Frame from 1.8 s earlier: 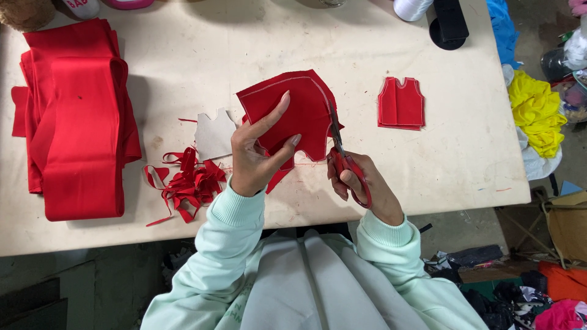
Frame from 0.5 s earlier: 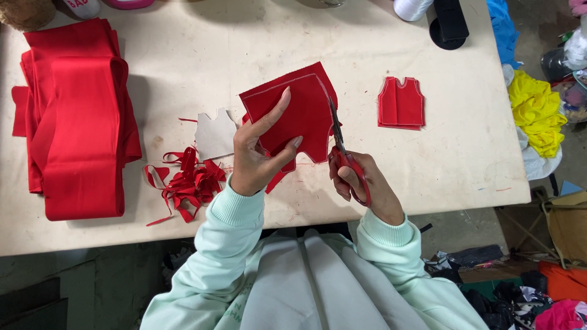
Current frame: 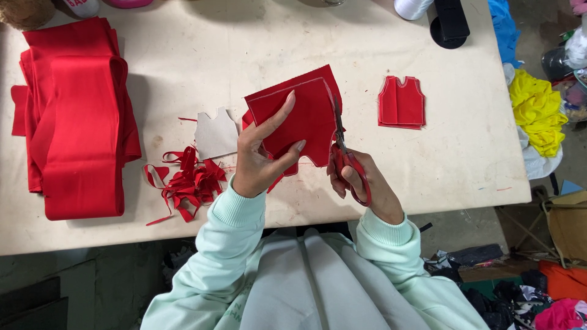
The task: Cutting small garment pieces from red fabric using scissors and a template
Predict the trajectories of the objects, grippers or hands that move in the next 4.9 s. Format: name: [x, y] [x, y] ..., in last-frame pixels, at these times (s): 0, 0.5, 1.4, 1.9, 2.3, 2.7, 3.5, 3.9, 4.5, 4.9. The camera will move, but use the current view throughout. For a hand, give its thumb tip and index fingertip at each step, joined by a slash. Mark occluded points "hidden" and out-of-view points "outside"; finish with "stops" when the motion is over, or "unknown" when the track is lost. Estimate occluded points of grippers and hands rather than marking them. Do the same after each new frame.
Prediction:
red vest-shaped fabric piece: [297, 115] [297, 115] [299, 119] [299, 118] [300, 120] [302, 124] [302, 124] [304, 127] [302, 125] [306, 131]
left hand: [309, 144]/[294, 100] [309, 144]/[294, 98] [308, 149]/[296, 104] [310, 147]/[297, 103] [310, 150]/[299, 104] [312, 152]/[302, 109] [310, 153]/[300, 108] [313, 155]/[304, 111] [310, 153]/[302, 110] [318, 160]/[310, 115]
right hand: [340, 167]/[328, 175] [339, 167]/[330, 176] [340, 166]/[332, 177] [340, 163]/[335, 179] [341, 165]/[333, 179] [342, 164]/[337, 182] [342, 161]/[332, 178] [343, 158]/[335, 179] stops

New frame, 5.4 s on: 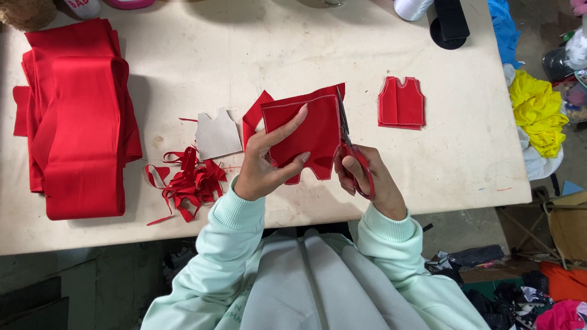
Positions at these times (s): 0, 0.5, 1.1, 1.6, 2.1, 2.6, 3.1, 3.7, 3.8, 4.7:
red-handled scissors: [348, 146] [338, 138] [327, 138] [317, 146] [316, 155] [322, 152] [324, 154] stops
red vest-shaped fabric piece: [305, 129] [306, 103] [303, 106] [309, 111] [279, 95] [279, 94] [280, 93] stops
left hand: [315, 157]/[307, 112] [278, 128]/[266, 95] [286, 130]/[273, 118] [288, 120]/[270, 105] [291, 115]/[270, 99] [301, 122]/[275, 101] [304, 120]/[275, 94] [297, 119]/[272, 92] [298, 118]/[272, 89] [302, 116]/[279, 89]
right hand: [342, 154]/[339, 175] [334, 139]/[323, 160] [324, 135]/[314, 155] [310, 145]/[305, 164] [310, 157]/[303, 172] [323, 160]/[302, 171] [323, 162]/[306, 174] [323, 166]/[316, 180] [323, 166]/[318, 180] [318, 168]/[323, 184]

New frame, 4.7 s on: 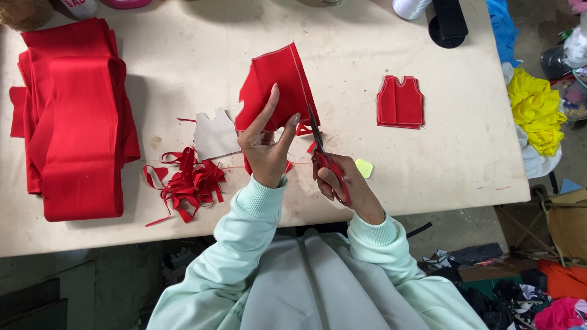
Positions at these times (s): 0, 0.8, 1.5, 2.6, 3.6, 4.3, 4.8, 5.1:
red-handled scissors: [322, 156] [326, 154] [325, 153] [329, 150] [328, 148] [331, 146] stops
red vest-shaped fabric piece: [278, 88] [285, 93] [282, 91] [288, 96] [285, 95] [291, 103] stops
left hand: [300, 116]/[277, 89] [309, 121]/[285, 91] [305, 120]/[281, 90] [313, 126]/[288, 95] [312, 126]/[286, 94] [317, 133]/[294, 101] stops
right hand: [317, 168]/[321, 183] [321, 165]/[316, 178] [317, 164]/[320, 180] [321, 159]/[317, 174] [320, 156]/[321, 176] [326, 156]/[315, 166] [325, 156]/[320, 171] [323, 154]/[322, 173]

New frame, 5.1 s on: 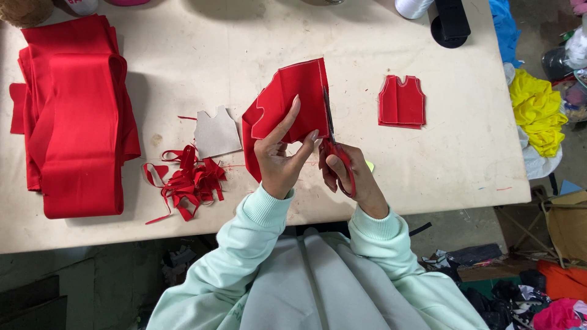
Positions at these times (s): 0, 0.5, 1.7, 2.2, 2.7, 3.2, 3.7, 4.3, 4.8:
red vest-shaped fabric piece: [293, 101] [293, 101] [297, 108] [296, 110] [296, 109] [296, 109] [297, 110] stops
left hand: [319, 132]/[296, 99] [319, 132]/[295, 99] [321, 140]/[301, 108] [323, 143]/[303, 111] [322, 141]/[302, 109] [322, 141]/[302, 109] [323, 143]/[304, 111] stops
right hand: [325, 153]/[324, 172] [325, 151]/[325, 174] [331, 154]/[320, 171] [331, 153]/[322, 171] [329, 152]/[326, 172] [328, 148]/[326, 172] [332, 148]/[324, 172] stops

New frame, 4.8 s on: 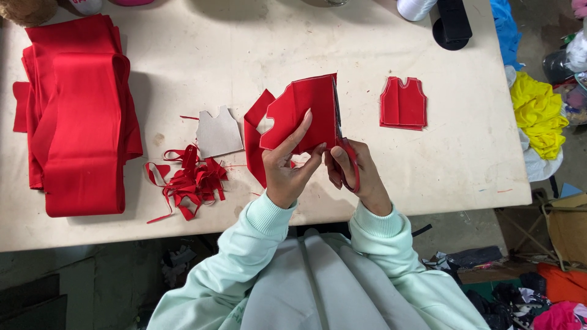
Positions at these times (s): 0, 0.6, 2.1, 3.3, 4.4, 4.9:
red-handled scissors: [340, 138] [342, 135] [318, 143] stops
red vest-shaped fabric piece: [301, 113] [304, 116] [267, 134] [299, 164] [405, 101] [403, 102]
left hand: [326, 146]/[308, 113] [328, 150]/[313, 118] [290, 156]/[270, 124] [311, 189]/[314, 154] [284, 181]/[286, 168] [283, 165]/[267, 144]
right hand: [333, 143]/[331, 175] [337, 139]/[330, 170] [319, 158]/[331, 148] [306, 160]/[313, 165] [413, 104]/[425, 99] [310, 168]/[328, 134]

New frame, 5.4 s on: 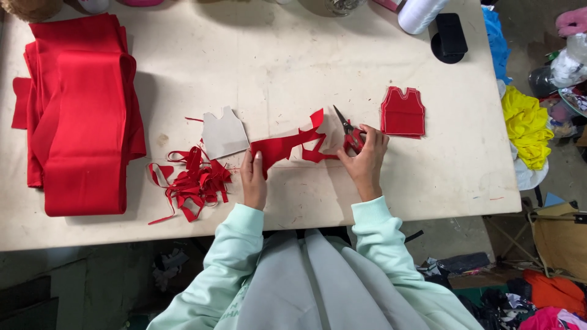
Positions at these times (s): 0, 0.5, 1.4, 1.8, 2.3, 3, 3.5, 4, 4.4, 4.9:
angled red fabric offcut: [275, 148] [324, 147] [179, 174] [174, 182] [185, 192] [179, 189] stops
small red fabric trimmings: [315, 147] [335, 147] hidden hidden hidden hidden hidden hidden hidden hidden
gray vest-shaped template: [225, 134] [225, 134] [225, 134] [223, 134] [221, 134] [379, 133] [392, 137] stops
long folded red fabric strip: [90, 133] [90, 133] [90, 133] [90, 133] [90, 133] [87, 132] [77, 108] [154, 71] [213, 89] [243, 86]
left hand: [257, 156]/[259, 144] [319, 148]/[324, 146] [213, 178]/[196, 156] [191, 177]/[178, 169] [174, 175]/[172, 170] [117, 186]/[96, 180] [25, 111]/[30, 130] [187, 42]/[185, 55] [310, 90]/[306, 75] [306, 123]/[296, 103]
right hand: [342, 151]/[360, 127] [348, 143]/[364, 126] [306, 146]/[316, 129] [233, 147]/[243, 121] [237, 136]/[244, 130] [390, 141]/[392, 148] [390, 133]/[396, 133] [256, 158]/[264, 117] [275, 114]/[292, 86] [368, 74]/[358, 67]

